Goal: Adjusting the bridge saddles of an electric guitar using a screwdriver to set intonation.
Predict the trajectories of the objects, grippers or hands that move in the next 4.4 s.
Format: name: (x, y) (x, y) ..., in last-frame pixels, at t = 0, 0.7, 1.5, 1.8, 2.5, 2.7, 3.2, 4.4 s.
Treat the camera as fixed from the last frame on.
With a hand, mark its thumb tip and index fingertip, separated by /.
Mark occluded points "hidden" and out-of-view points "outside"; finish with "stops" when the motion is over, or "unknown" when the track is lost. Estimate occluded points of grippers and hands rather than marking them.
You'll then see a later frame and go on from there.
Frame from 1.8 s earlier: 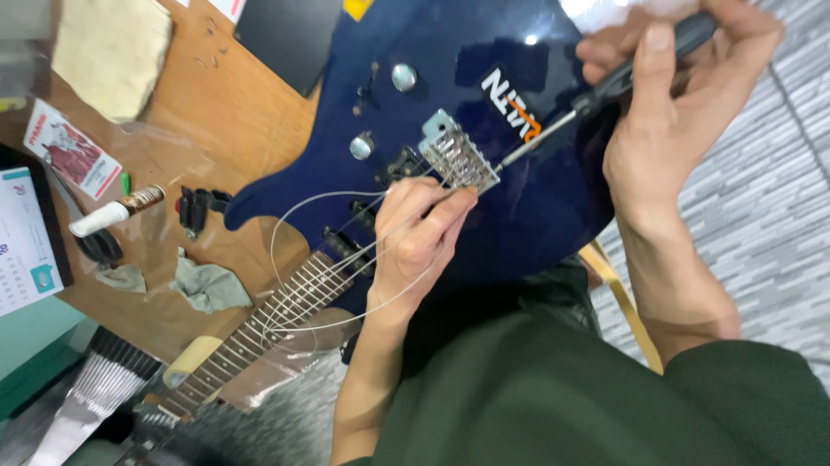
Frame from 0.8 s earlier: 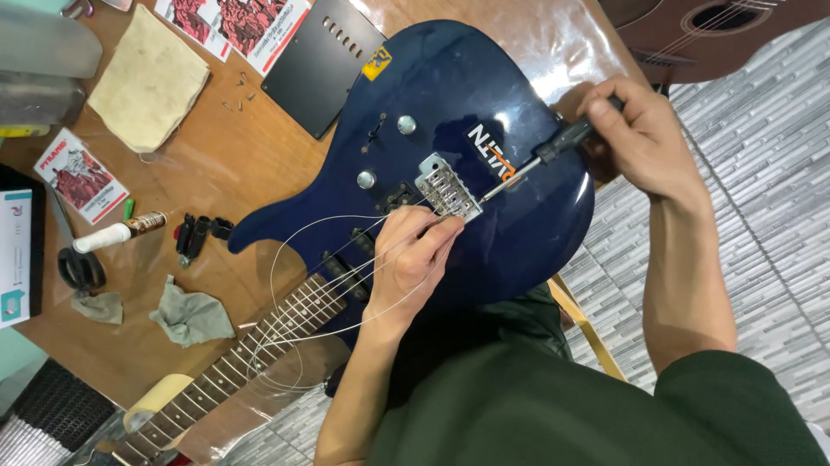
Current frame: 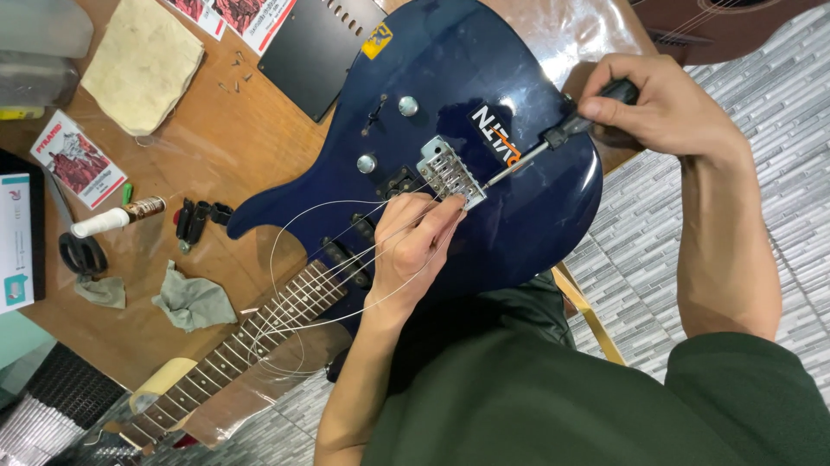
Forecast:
left hand: (460, 206)/(458, 201) (464, 205)/(439, 177) (463, 208)/(432, 173) (465, 205)/(429, 170) (465, 208)/(429, 170) (465, 209)/(429, 171) (464, 213)/(433, 175) (461, 210)/(432, 182)
right hand: (581, 108)/(589, 111) (588, 105)/(595, 120) (583, 125)/(584, 88) (581, 120)/(582, 82) (589, 125)/(587, 83) (574, 102)/(583, 85) (588, 133)/(592, 109) (580, 113)/(583, 96)

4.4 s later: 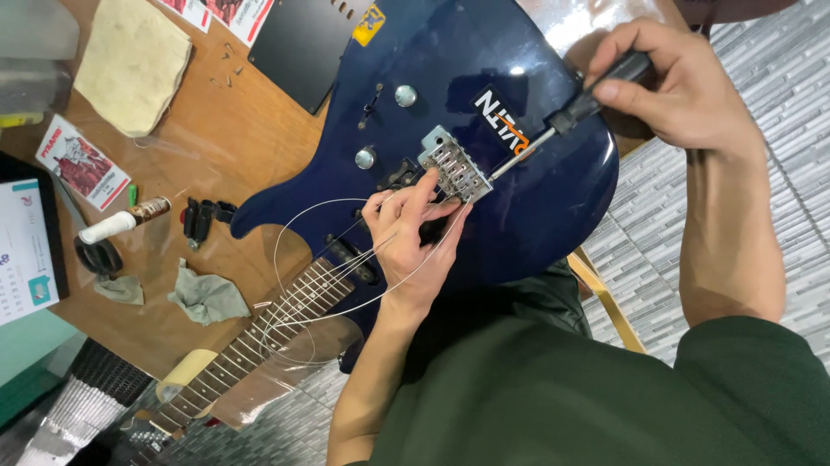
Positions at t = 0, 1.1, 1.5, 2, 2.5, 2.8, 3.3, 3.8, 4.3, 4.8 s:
right hand: (593, 90)/(597, 70) (613, 95)/(604, 83) (612, 107)/(605, 79) (595, 96)/(608, 92) (597, 120)/(607, 100) (601, 105)/(607, 89) (613, 78)/(602, 81) (610, 101)/(606, 72) (591, 88)/(606, 86) (605, 115)/(612, 86)

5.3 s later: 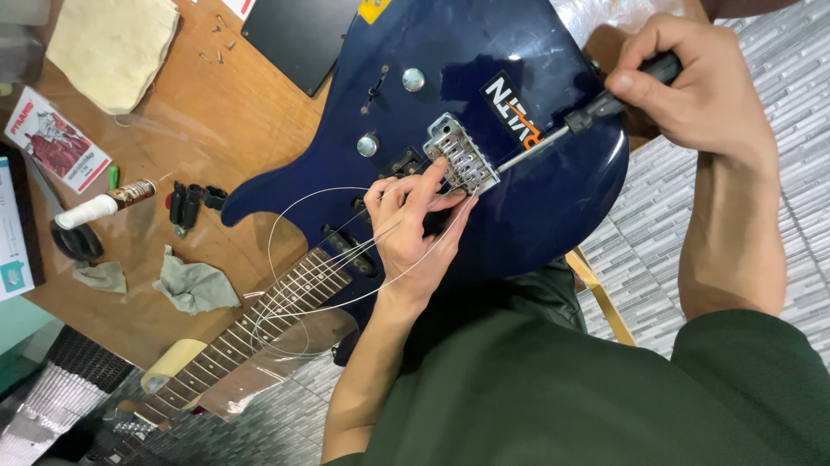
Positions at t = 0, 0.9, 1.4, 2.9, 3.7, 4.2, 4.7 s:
right hand: (609, 77)/(625, 76) (625, 113)/(620, 68) (618, 112)/(619, 81) (625, 113)/(624, 75) (614, 64)/(612, 93) (607, 78)/(617, 97) (613, 90)/(616, 93)

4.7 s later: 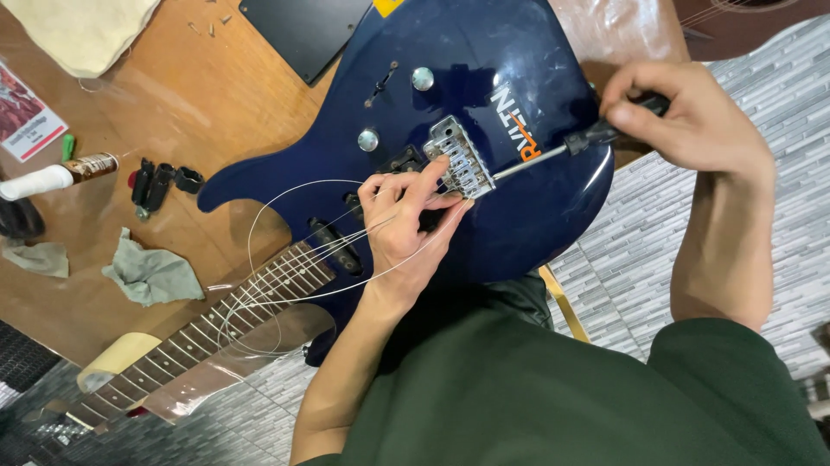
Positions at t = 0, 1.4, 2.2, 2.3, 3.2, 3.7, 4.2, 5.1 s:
right hand: (607, 110)/(608, 114) (597, 127)/(606, 110) (599, 122)/(611, 112) (625, 147)/(623, 109) (600, 164)/(601, 126) (609, 150)/(615, 113) (609, 136)/(606, 90) (611, 132)/(614, 87)

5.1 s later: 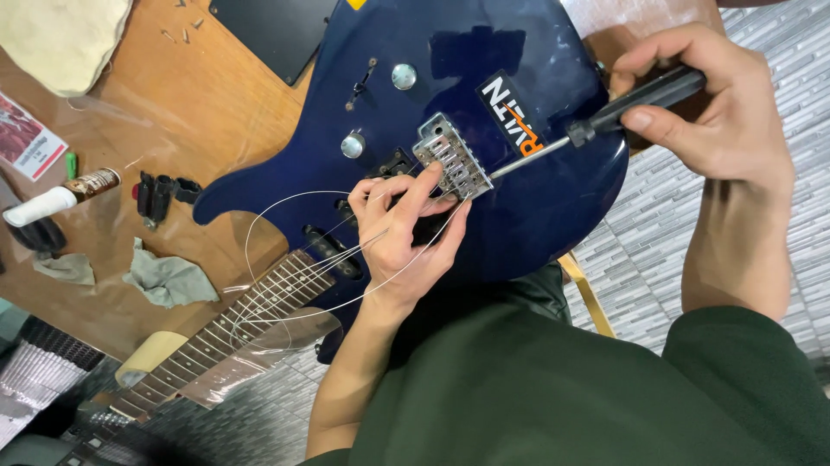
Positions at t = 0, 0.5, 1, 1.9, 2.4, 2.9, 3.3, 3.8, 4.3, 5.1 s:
black-handled screwdriver: (593, 126) (590, 124) (590, 124) (590, 126) (594, 125) (591, 126) (591, 127) (588, 132) (599, 143) (599, 138)
right hand: (623, 118)/(629, 63) (623, 108)/(623, 58) (659, 63)/(623, 89) (625, 86)/(635, 67) (639, 128)/(647, 51) (621, 65)/(626, 70) (592, 102)/(623, 91) (611, 102)/(628, 87) (583, 141)/(588, 132) (615, 137)/(600, 119)

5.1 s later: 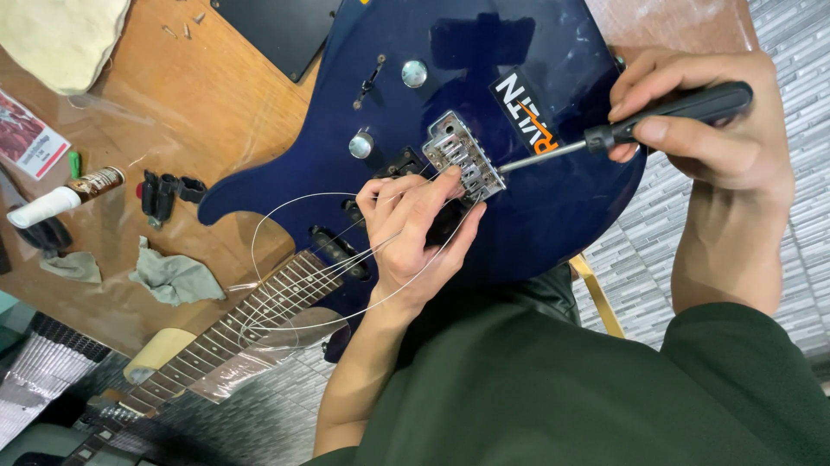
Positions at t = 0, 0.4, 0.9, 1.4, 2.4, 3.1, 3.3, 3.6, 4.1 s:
black-handled screwdriver: (616, 133) (617, 133) (615, 130) (600, 104) (604, 110) stops
left hand: (479, 196)/(454, 175) (478, 196)/(454, 176) (478, 195)/(454, 176) (479, 196)/(451, 173) (462, 213)/(474, 181) (470, 189)/(466, 176) (468, 182)/(466, 169) stops
right hand: (634, 132)/(618, 113) (641, 131)/(623, 110) (637, 130)/(625, 79) (639, 77)/(642, 54) (671, 41)/(647, 40) (664, 45)/(655, 28) (670, 75)/(642, 46) (635, 91)/(650, 30) (653, 69)/(644, 50)

